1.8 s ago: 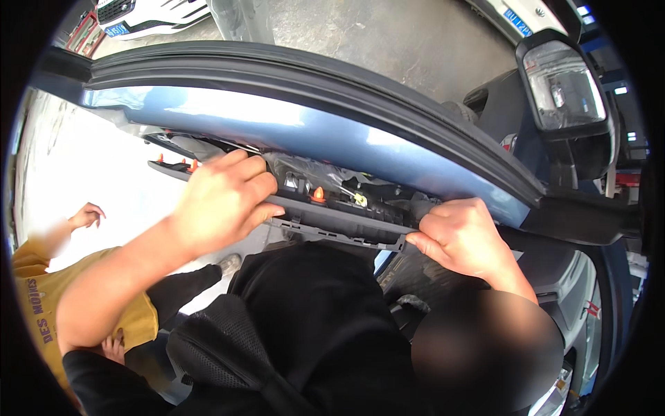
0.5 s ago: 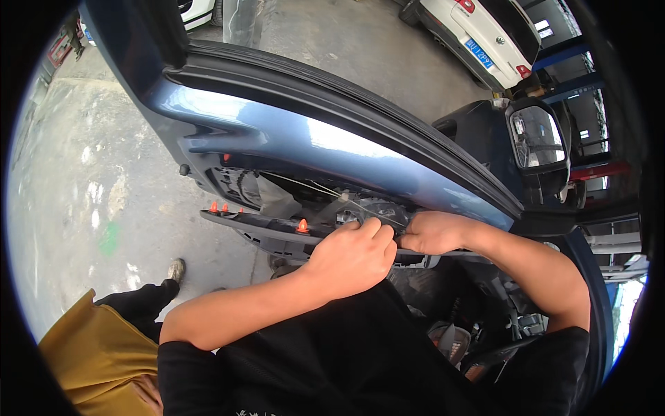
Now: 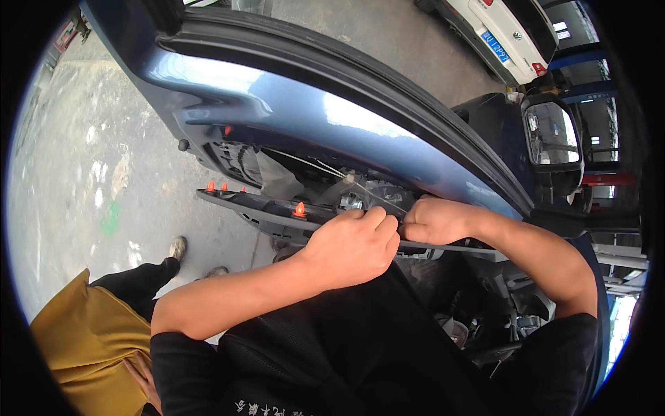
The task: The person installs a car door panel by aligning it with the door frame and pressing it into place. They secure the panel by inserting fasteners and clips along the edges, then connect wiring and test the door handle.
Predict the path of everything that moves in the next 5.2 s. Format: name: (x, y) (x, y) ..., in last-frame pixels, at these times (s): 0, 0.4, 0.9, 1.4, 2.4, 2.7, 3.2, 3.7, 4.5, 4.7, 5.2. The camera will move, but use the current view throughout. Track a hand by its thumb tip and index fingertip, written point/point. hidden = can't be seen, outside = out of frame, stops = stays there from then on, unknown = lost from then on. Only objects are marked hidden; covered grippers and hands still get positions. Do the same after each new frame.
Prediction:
gray car door trim panel: (332, 234) (345, 229) (353, 228) (363, 223) (358, 220) (353, 221) (368, 215) (354, 221) (370, 228) (366, 231) (355, 235)
orange plastic trim clip: hidden hidden hidden hidden (405, 228) (460, 232) hidden hidden hidden hidden hidden
left hand: (376, 247)/(371, 247) (373, 248)/(370, 247) (370, 249)/(366, 252) (368, 249)/(367, 244) (374, 246)/(371, 243) (373, 244)/(371, 240) (366, 237)/(375, 223) (298, 203)/(271, 214) (306, 221)/(270, 220) (306, 220)/(270, 220) (307, 224)/(272, 229)
right hand: (406, 230)/(418, 234) (404, 230)/(423, 237) (401, 233)/(412, 237) (397, 218)/(412, 238) (403, 234)/(414, 229) (472, 223)/(451, 240) (406, 222)/(415, 228) (401, 229)/(411, 233) (393, 236)/(405, 239) (393, 244)/(405, 241) (386, 261)/(400, 246)

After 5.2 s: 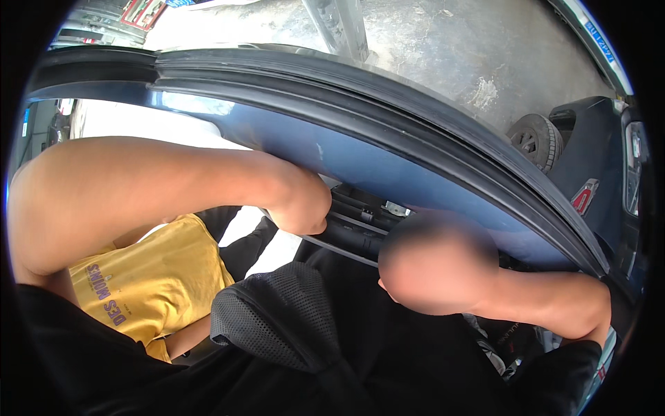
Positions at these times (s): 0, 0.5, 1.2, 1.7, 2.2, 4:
gray car door trim panel: (364, 243) (380, 238) (399, 236) (478, 261) (460, 218) (453, 244)
left hand: (317, 220)/(289, 218) (359, 260)/(340, 248) (402, 288)/(415, 264) (398, 242)/(428, 215) (345, 184)/(369, 173) (377, 218)/(396, 201)
right hand: (387, 281)/(411, 270) (394, 266)/(416, 257) (421, 264)/(399, 268) (459, 263)/(442, 280) (468, 351)/(467, 354) unknown

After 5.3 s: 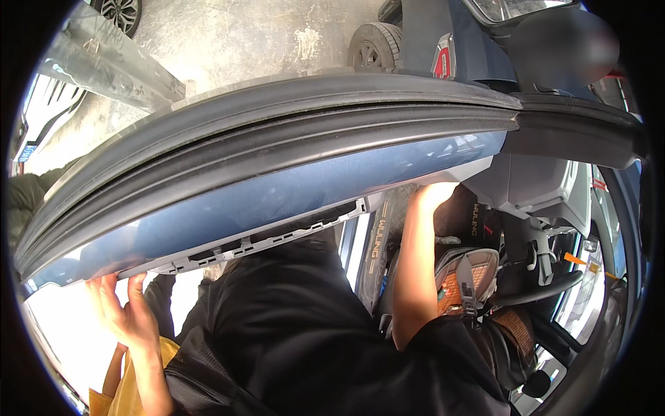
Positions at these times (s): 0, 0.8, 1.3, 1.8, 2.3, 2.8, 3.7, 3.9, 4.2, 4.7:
gray car door trim panel: (286, 231) (283, 236) (270, 236) (275, 237) (273, 233) (277, 235) (219, 252) (229, 247) (261, 234) (293, 229)
left hand: (133, 272)/(115, 265) (137, 278)/(115, 269) (138, 273)/(117, 269) (134, 277)/(111, 272) (136, 283)/(116, 276) (139, 282)/(117, 274) (142, 280)/(117, 274) (140, 281)/(116, 275) (126, 285)/(111, 278) (126, 286)/(112, 282)

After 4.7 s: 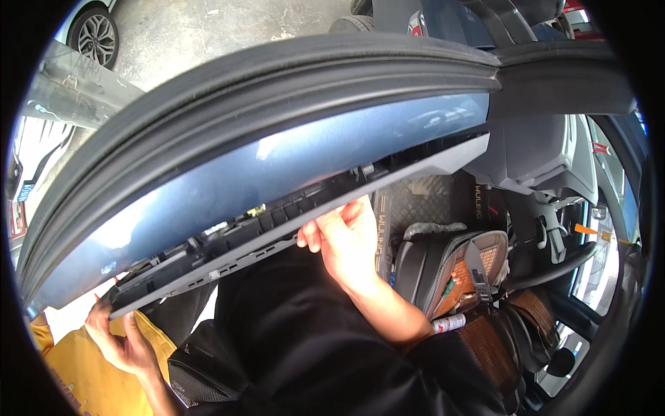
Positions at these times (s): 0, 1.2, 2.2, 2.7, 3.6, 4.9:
gray car door trim panel: (270, 237) (265, 237) (261, 224) (260, 214) (273, 229) (269, 230)
left hand: (121, 309)/(107, 306) (116, 306)/(100, 298) (111, 284)/(90, 285) (111, 278)/(88, 274) (187, 270)/(187, 241) (124, 295)/(104, 282)
right hand: (322, 202)/(327, 195) (319, 190)/(331, 182) (313, 189)/(328, 200) (316, 176)/(294, 201) (314, 196)/(296, 199) (318, 193)/(294, 188)

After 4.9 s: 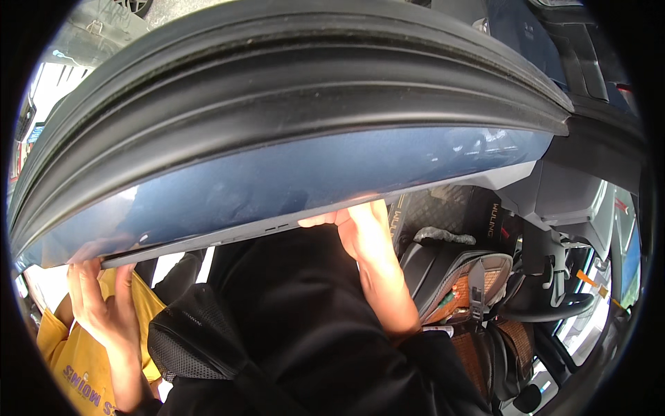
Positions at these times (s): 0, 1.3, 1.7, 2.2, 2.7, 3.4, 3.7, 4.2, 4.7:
gray car door trim panel: (291, 222) (287, 230) (277, 236) (281, 238) (302, 234) (311, 240) (300, 239) (285, 250) (294, 265)
left hand: (120, 265)/(100, 250) (130, 270)/(114, 261) (139, 268)/(120, 262) (131, 269)/(116, 261) (136, 281)/(121, 275) (126, 275)/(116, 269) (119, 264)/(110, 266) (136, 278)/(121, 274) (140, 285)/(123, 279)
right hand: (352, 190)/(325, 178) (373, 193)/(347, 179) (378, 203)/(339, 183) (377, 207)/(351, 172) (389, 200)/(349, 184) (373, 187)/(337, 218) (367, 184)/(337, 212) (375, 203)/(341, 208) (376, 207)/(356, 212)

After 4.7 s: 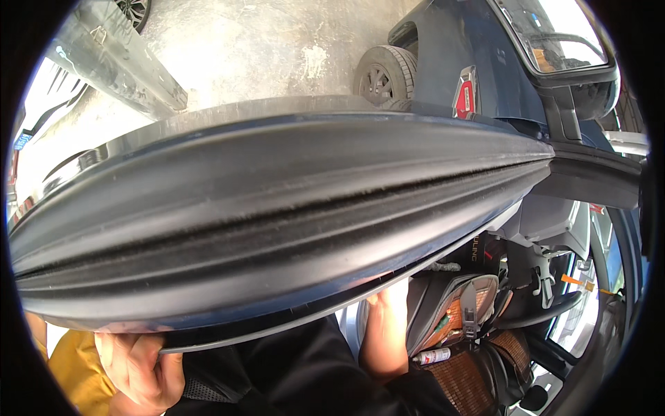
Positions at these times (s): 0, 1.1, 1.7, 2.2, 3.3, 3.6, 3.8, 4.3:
gray car door trim panel: (338, 306) hidden (339, 309) (358, 302) (343, 262) (341, 267) stops
left hand: (174, 342)/(156, 337) (170, 356)/(160, 345) (182, 353)/(166, 345) (176, 355)/(158, 343) (137, 323)/(117, 321) (141, 327)/(119, 324) (146, 323)/(123, 319) (164, 345)/(133, 355)
right hand: (391, 245)/(372, 251) (377, 329)/(373, 330) outside (557, 391)/(496, 408) (371, 238)/(367, 229) (381, 233)/(370, 226) (376, 232)/(366, 229) (384, 229)/(372, 219)

